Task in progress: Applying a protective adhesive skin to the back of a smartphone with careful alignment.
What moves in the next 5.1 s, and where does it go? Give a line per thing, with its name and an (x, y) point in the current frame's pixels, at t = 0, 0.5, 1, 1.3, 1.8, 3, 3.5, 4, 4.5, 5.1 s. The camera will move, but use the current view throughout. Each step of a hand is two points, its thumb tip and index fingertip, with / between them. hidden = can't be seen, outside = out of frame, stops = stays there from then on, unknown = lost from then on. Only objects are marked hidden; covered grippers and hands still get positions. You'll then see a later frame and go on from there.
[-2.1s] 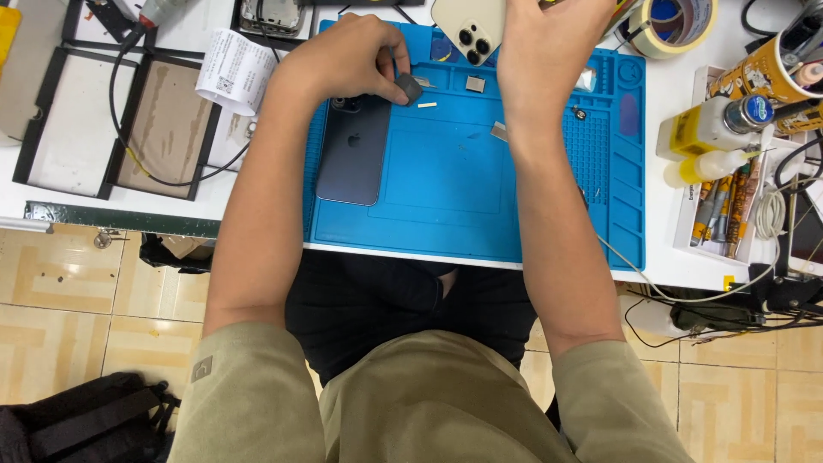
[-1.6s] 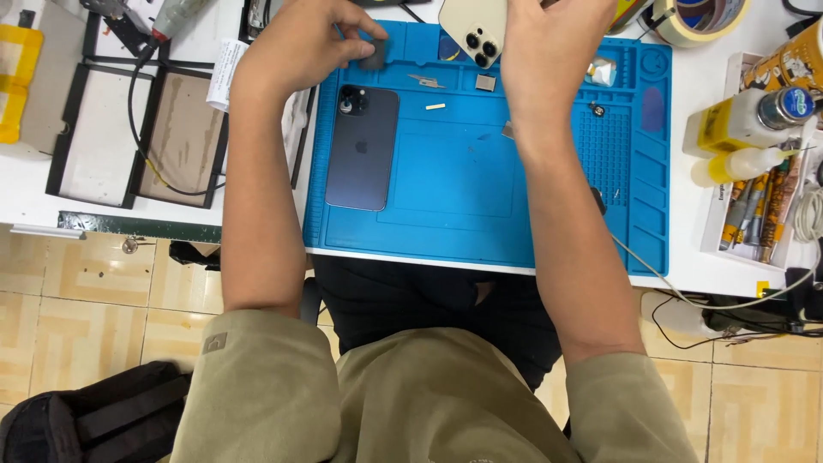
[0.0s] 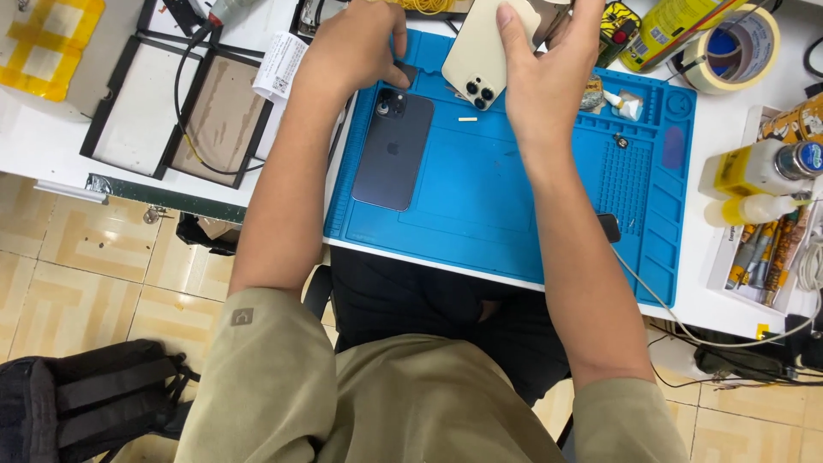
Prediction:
cream-gold smartphone with cracked back: (495, 42) (493, 46) (495, 40) (500, 42) (505, 43) (505, 40) (505, 40) (509, 39) outside (461, 32)
small dark square piece: (404, 75) (412, 86) (404, 72) (406, 74) (400, 85) (402, 86) (402, 86) (405, 80) (446, 95) hidden
left hand: (407, 86)/(394, 58) (407, 81)/(400, 63) (401, 60)/(408, 56) (399, 55)/(405, 57) (397, 68)/(403, 66) (394, 101)/(403, 76) (393, 90)/(395, 70) (402, 85)/(397, 64) (504, 50)/(511, 16) outside/(443, 0)
right hand: (505, 15)/outside (509, 13)/outside (512, 6)/outside (516, 7)/outside (516, 8)/outside (520, 7)/outside (522, 7)/outside (525, 7)/outside outside (469, 47)/(463, 8)

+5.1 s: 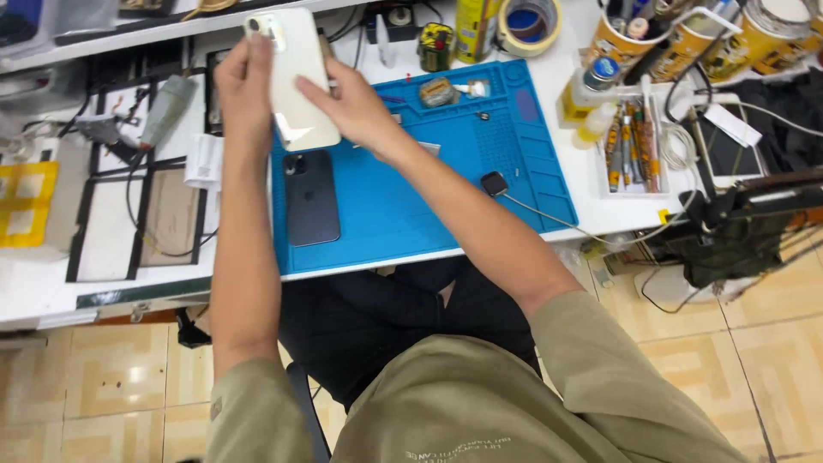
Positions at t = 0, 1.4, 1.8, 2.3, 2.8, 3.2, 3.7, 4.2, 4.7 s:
cream-gold smartphone with cracked back: (293, 77) (338, 46) (351, 36) (343, 41) (366, 38) (362, 40) (341, 46) (337, 50) (344, 47)
left hand: (256, 37)/(273, 63) (320, 77)/(294, 25) (343, 84)/(320, 68) (349, 90)/(330, 78) (338, 87)/(307, 74) (323, 77)/(315, 59) (315, 73)/(319, 75) (304, 64)/(311, 93) (334, 91)/(319, 74)
right hand: (296, 84)/(290, 62) (373, 15)/(330, 5) (393, 13)/outside (374, 25)/outside (403, 4)/outside (402, 11)/outside (380, 15)/(334, 3) (373, 19)/(343, 9) (381, 16)/(353, 8)

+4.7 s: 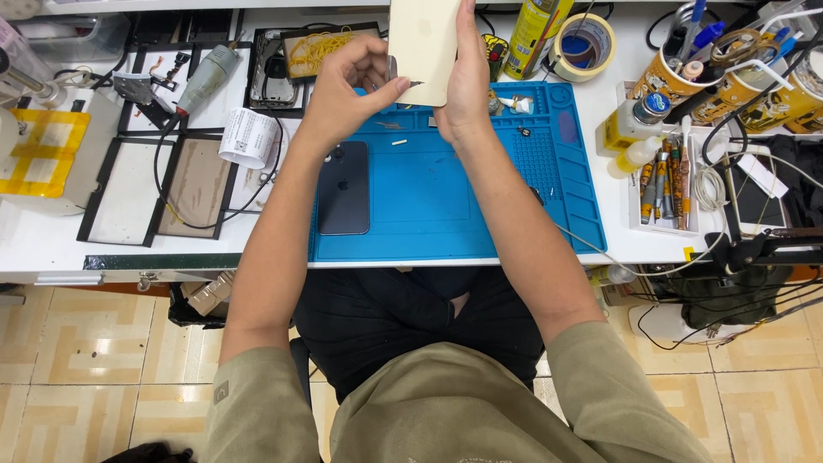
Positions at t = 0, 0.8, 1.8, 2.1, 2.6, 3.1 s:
cream-gold smartphone with cracked back: (423, 39) (418, 41) (385, 61) (381, 62) (387, 39) (356, 58)
left hand: (407, 81)/(394, 62) (393, 67)/(390, 59) (301, 34)/(296, 23) (316, 44)/(317, 33) (350, 61)/(344, 44) (313, 37)/(302, 13)
right hand: (468, 14)/(435, 3) (461, 14)/(429, 6) (385, 62)/(398, 55) (384, 61)/(389, 45) (398, 41)/(414, 21) (368, 76)/(385, 63)

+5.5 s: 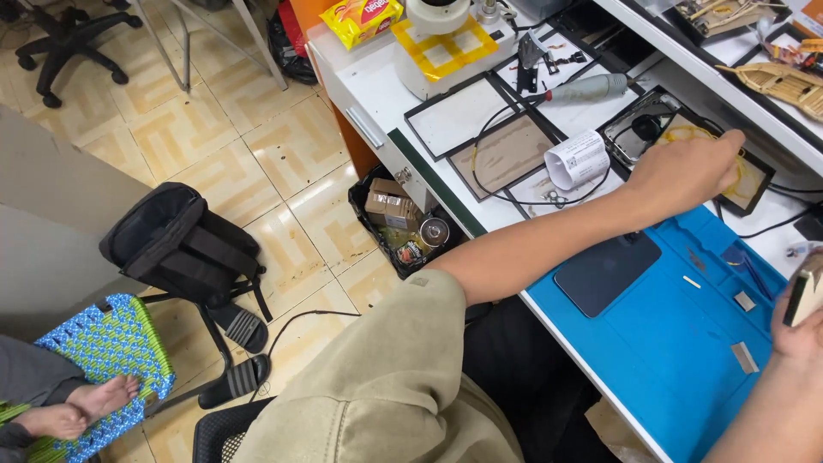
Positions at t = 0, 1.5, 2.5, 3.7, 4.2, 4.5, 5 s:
cream-gold smartphone with cracked back: (808, 288) outside outside hidden (816, 199) outside outside
left hand: (711, 171)/(716, 172) outside/(802, 190) outside (662, 129)/(654, 120) (792, 143)/(800, 137) outside outside/(814, 180)

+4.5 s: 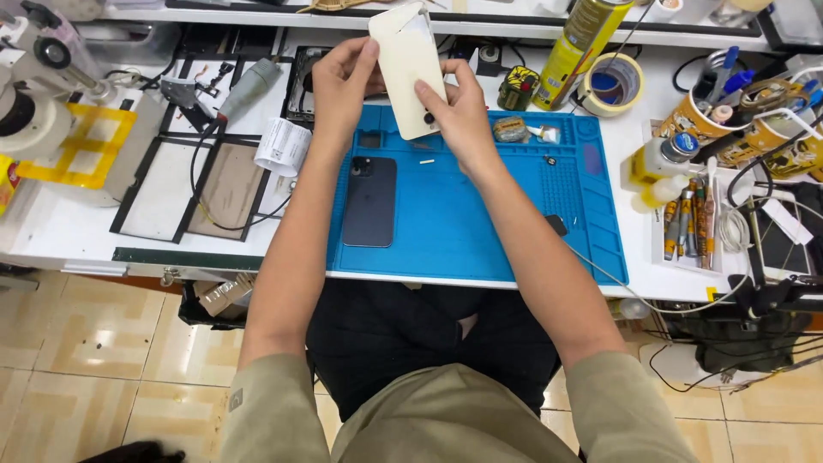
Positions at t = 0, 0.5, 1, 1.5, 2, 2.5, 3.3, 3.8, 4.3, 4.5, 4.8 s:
cream-gold smartphone with cracked back: (410, 71) (404, 70) (400, 70) (402, 73) (406, 68) (411, 74) (412, 66) (408, 87) (405, 78) (409, 81) (424, 83)
left hand: (373, 45)/(382, 41) (362, 37)/(378, 55) (364, 36)/(373, 53) (361, 35)/(376, 54) (380, 36)/(383, 55) (386, 49)/(390, 46) (411, 49)/(412, 42) (376, 44)/(363, 20) (374, 51)/(369, 34) (374, 48)/(367, 27) (409, 71)/(410, 61)
right hand: (416, 82)/(429, 76) (415, 81)/(428, 68) (408, 80)/(420, 69) (410, 84)/(423, 72) (415, 84)/(426, 71) (420, 79)/(429, 59) (419, 83)/(429, 60) (410, 89)/(418, 64) (407, 90)/(410, 67) (411, 89)/(420, 62) (429, 80)/(443, 68)

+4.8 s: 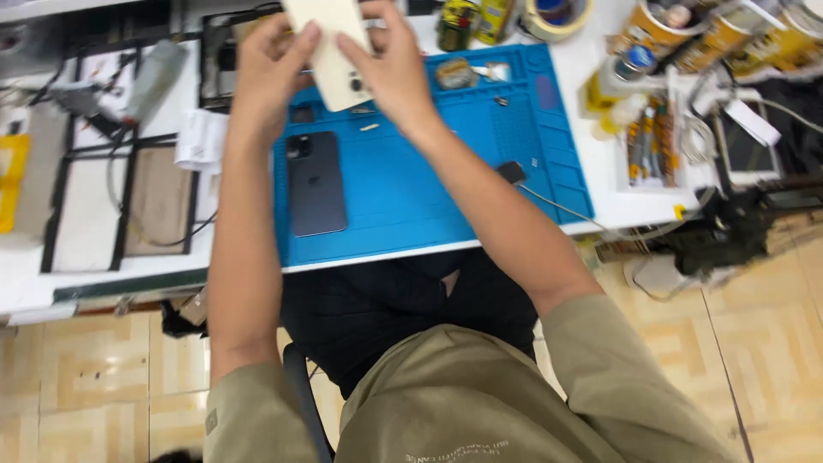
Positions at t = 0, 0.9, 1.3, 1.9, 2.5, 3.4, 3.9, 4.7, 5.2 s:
cream-gold smartphone with cracked back: (334, 41) (300, 26) (298, 23) (302, 42) (307, 54) (300, 61) (298, 60) (309, 68) (307, 70)
green-handled craft knife: hidden hidden hidden (741, 57) outside (315, 15) (312, 14) (314, 37) (319, 43)
left hand: (312, 30)/(313, 18) (290, 18)/(279, 5) (289, 20)/(280, 9) (275, 28)/(261, 12) (295, 38)/(282, 9) (294, 41)/(277, 2) (295, 44)/outside (294, 49)/(284, 24) (285, 48)/(290, 26)
right hand: (338, 38)/(351, 19) (666, 118)/(676, 117) (680, 123)/(675, 118) (729, 74)/(720, 77) (326, 33)/outside (346, 39)/(322, 4) (342, 40)/(318, 7) (324, 47)/(296, 14) (323, 49)/(315, 32)

